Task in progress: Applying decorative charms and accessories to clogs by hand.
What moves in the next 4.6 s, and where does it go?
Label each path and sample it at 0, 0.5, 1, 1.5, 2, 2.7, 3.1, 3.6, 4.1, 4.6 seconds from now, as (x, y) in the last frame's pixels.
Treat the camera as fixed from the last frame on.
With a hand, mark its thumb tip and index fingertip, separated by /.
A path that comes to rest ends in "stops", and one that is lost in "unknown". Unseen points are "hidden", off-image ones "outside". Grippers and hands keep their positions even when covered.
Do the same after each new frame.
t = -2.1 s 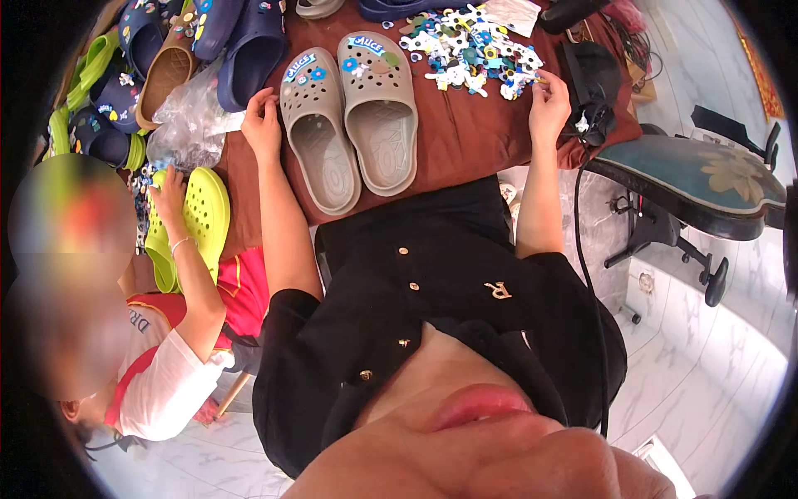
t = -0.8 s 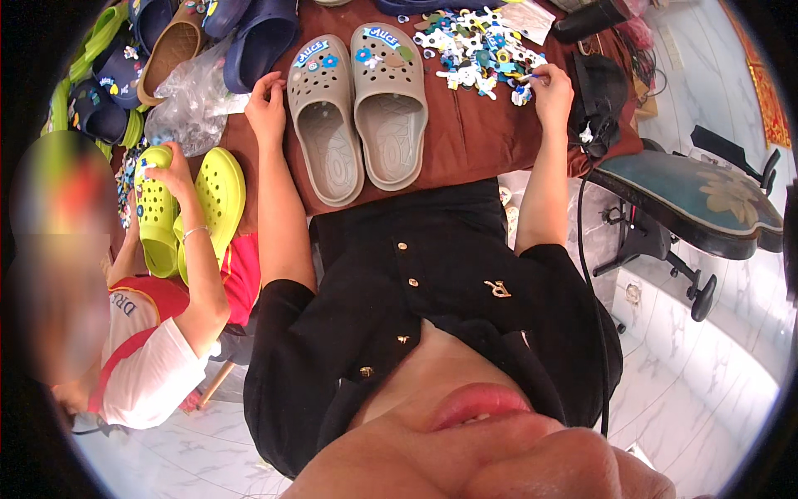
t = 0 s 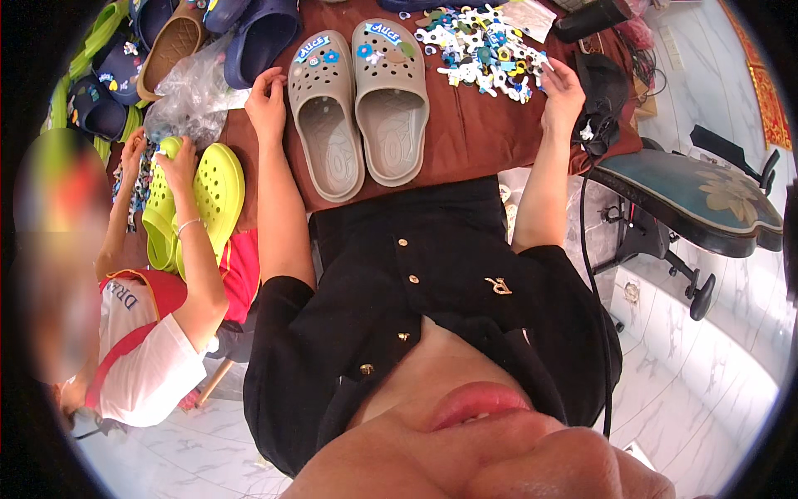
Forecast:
left hand: (277, 79)/(279, 70) (276, 80)/(278, 71) (277, 79)/(278, 70) (275, 79)/(277, 70) (274, 80)/(276, 70) (273, 79)/(275, 70) (279, 76)/(281, 67) (272, 125)/(272, 111) (337, 129)/(335, 111) (319, 89)/(325, 78)
right hand: (542, 76)/(551, 64) (569, 90)/(572, 77) (556, 86)/(559, 77) (550, 79)/(555, 81) (526, 82)/(527, 78) (495, 93)/(488, 77) (488, 93)/(486, 79) (479, 105)/(485, 97) (486, 105)/(491, 95) (526, 68)/(529, 62)

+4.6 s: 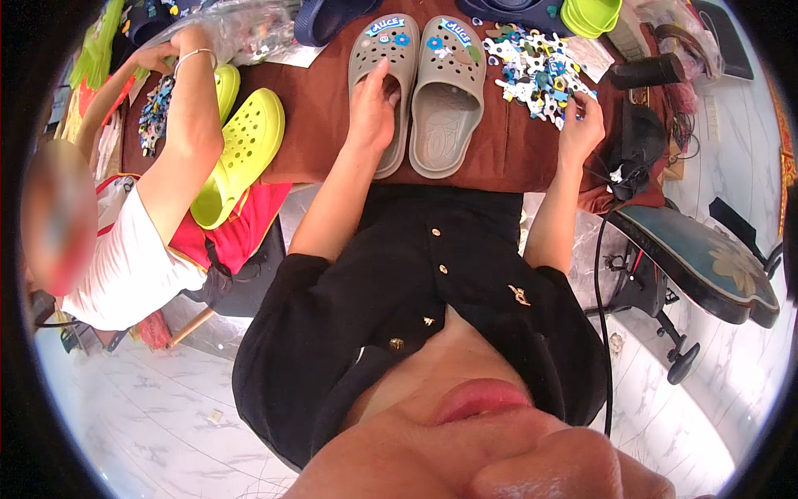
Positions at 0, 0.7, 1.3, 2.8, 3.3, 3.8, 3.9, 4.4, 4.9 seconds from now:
gray clog with charms: (382, 77) (382, 68) (384, 70) (388, 74) (388, 72) (388, 73) (388, 73) (394, 64) (389, 66)
left hand: (385, 65)/(392, 58) (386, 66)/(385, 56) (387, 68)/(387, 56) (401, 62)/(402, 52) (403, 63)/(405, 53) (405, 64)/(409, 55) (402, 65)/(406, 56) (411, 81)/(407, 64) (425, 92)/(414, 67)
right hand: (572, 102)/(577, 96) (593, 116)/(598, 113) (582, 107)/(588, 107) (483, 26)/(482, 24) (487, 27)/(487, 24) (489, 26)/(488, 21) (482, 28)/(483, 22) (449, 60)/(450, 52) (440, 70)/(443, 60)

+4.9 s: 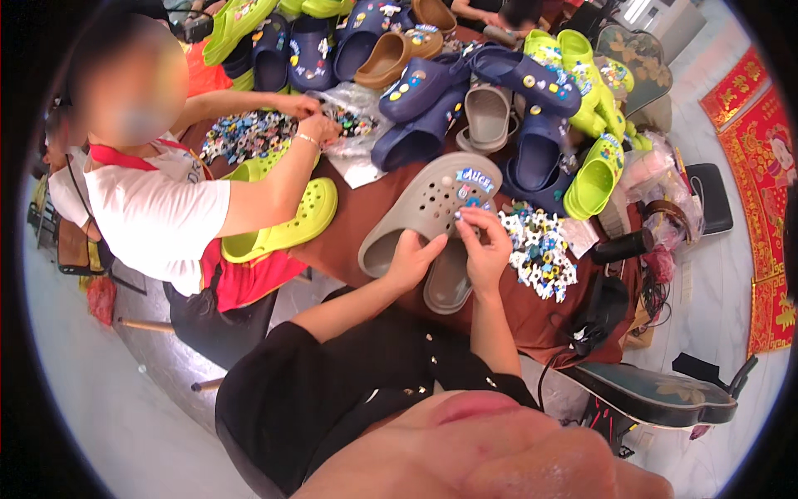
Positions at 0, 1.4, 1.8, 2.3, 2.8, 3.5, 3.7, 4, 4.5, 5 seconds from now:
gray clog with charms: (428, 210) (420, 214) (417, 208) (414, 216) (422, 212) (420, 215) (416, 213) (414, 221) stops
small pale lilac charm: (458, 215) (437, 205) (432, 203) (428, 202) (428, 197) stops
left hand: (444, 238)/(443, 216) (440, 232)/(442, 210) (437, 232)/(438, 212) (436, 218)/(438, 206) (429, 217)/(425, 215) (429, 222)/(430, 214) (427, 248)/(422, 226) (418, 248)/(416, 226) (378, 211)/(376, 215) (391, 207)/(389, 192)
right hand: (462, 225)/(466, 218) (448, 221)/(445, 211) (443, 225)/(437, 212) (447, 212)/(454, 184) (428, 255)/(426, 233) (459, 275)/(490, 247) (452, 278)/(481, 251) (486, 279)/(499, 265) (498, 247)/(500, 234) (502, 246)/(510, 241)

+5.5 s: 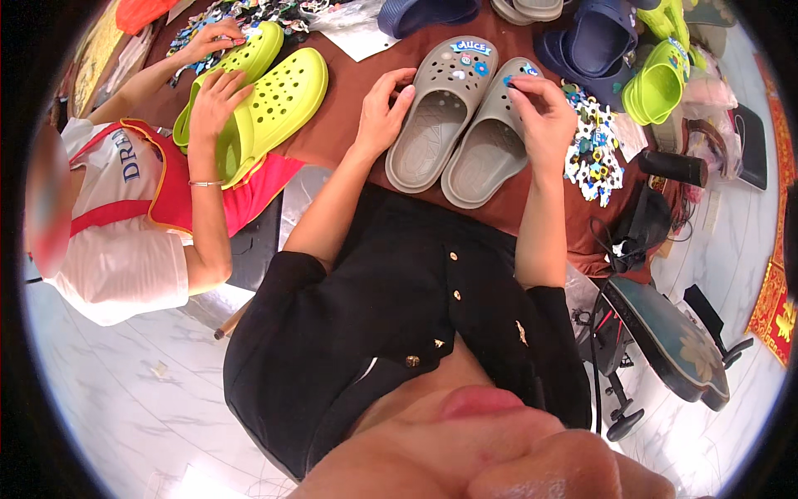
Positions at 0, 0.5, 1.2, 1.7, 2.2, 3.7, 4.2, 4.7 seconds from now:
small red charm: (511, 84) (470, 81) (463, 84) hidden hidden hidden hidden hidden
left hand: (413, 89)/(414, 73) (444, 95)/(446, 76) (437, 86)/(441, 78) (428, 80)/(436, 71) (426, 78)/(430, 68) (431, 86)/(456, 78) (439, 91)/(462, 81) (442, 93)/(464, 81)
right hand: (515, 95)/(520, 86) (476, 88)/(479, 82) (477, 98)/(468, 91) (457, 96)/(459, 79) (444, 84)/(447, 78) (568, 171)/(573, 165) (605, 161)/(608, 158) (596, 164)/(600, 159)

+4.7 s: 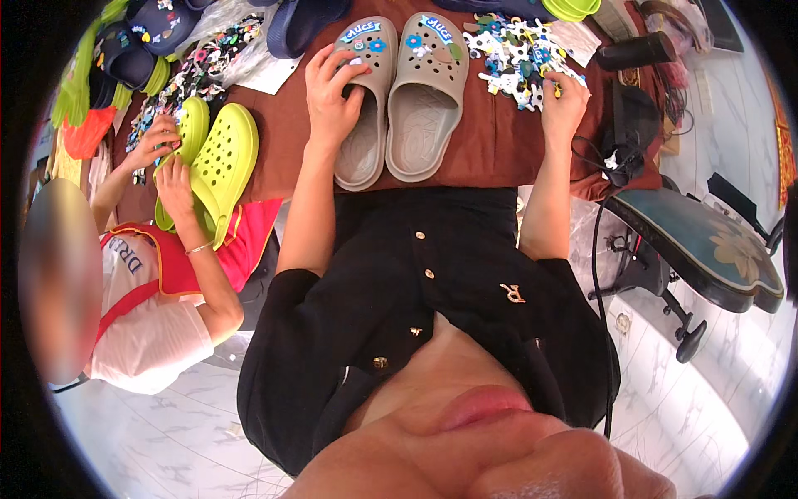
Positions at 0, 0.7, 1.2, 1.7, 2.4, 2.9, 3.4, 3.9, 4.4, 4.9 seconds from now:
small blue and white charm: hidden hidden hidden hidden hidden (443, 49) (324, 81) (333, 79) stops
left hand: (354, 87)/(366, 67) (346, 84)/(349, 57) (348, 104)/(331, 78) (340, 103)/(326, 80) (337, 103)/(325, 80) (348, 104)/(331, 80) (352, 103)/(335, 77) (349, 106)/(331, 79) (344, 104)/(337, 93) (346, 106)/(333, 88)
right hand: (549, 83)/(549, 77) (537, 89)/(541, 83) (538, 90)/(542, 87) (558, 93)/(561, 88) (495, 68)/(497, 58) (455, 53)/(457, 46) (344, 69)/(339, 62) (362, 58)/(348, 66) (369, 69)/(354, 71) (523, 62)/(525, 47)

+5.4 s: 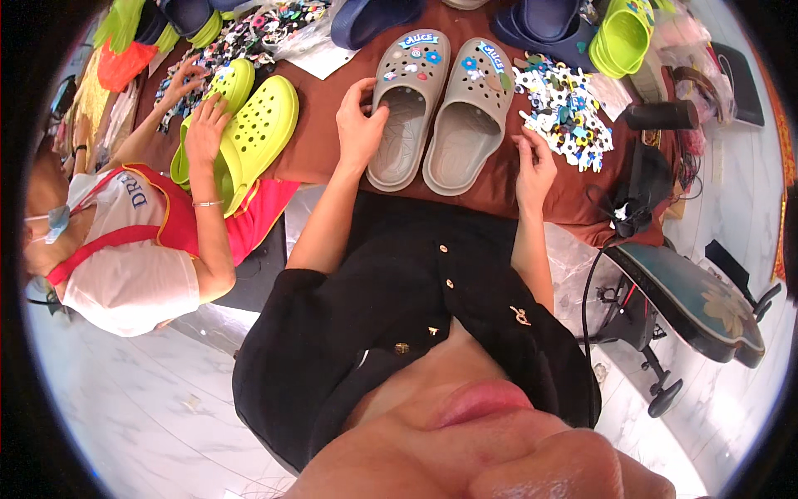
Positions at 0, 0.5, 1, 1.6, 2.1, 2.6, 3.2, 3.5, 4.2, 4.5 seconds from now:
round white and blue charm: hidden hidden hidden hidden hidden hidden hidden hidden (520, 107) (502, 107)
left hand: (384, 106)/(376, 83) (383, 105)/(372, 80) (347, 41)/(357, 50) (352, 46)/(357, 60) (352, 47)/(355, 59) (354, 46)/(357, 59) (357, 48)/(360, 60) stops
right hand: (524, 141)/(524, 132) (543, 145)/(546, 137) (598, 165)/(601, 161) (596, 120)/(605, 113) (597, 105)/(597, 100) (570, 109)/(571, 103) (529, 108)/(538, 98) (536, 102)/(543, 96) (526, 103)/(524, 98) (505, 103)/(505, 97)

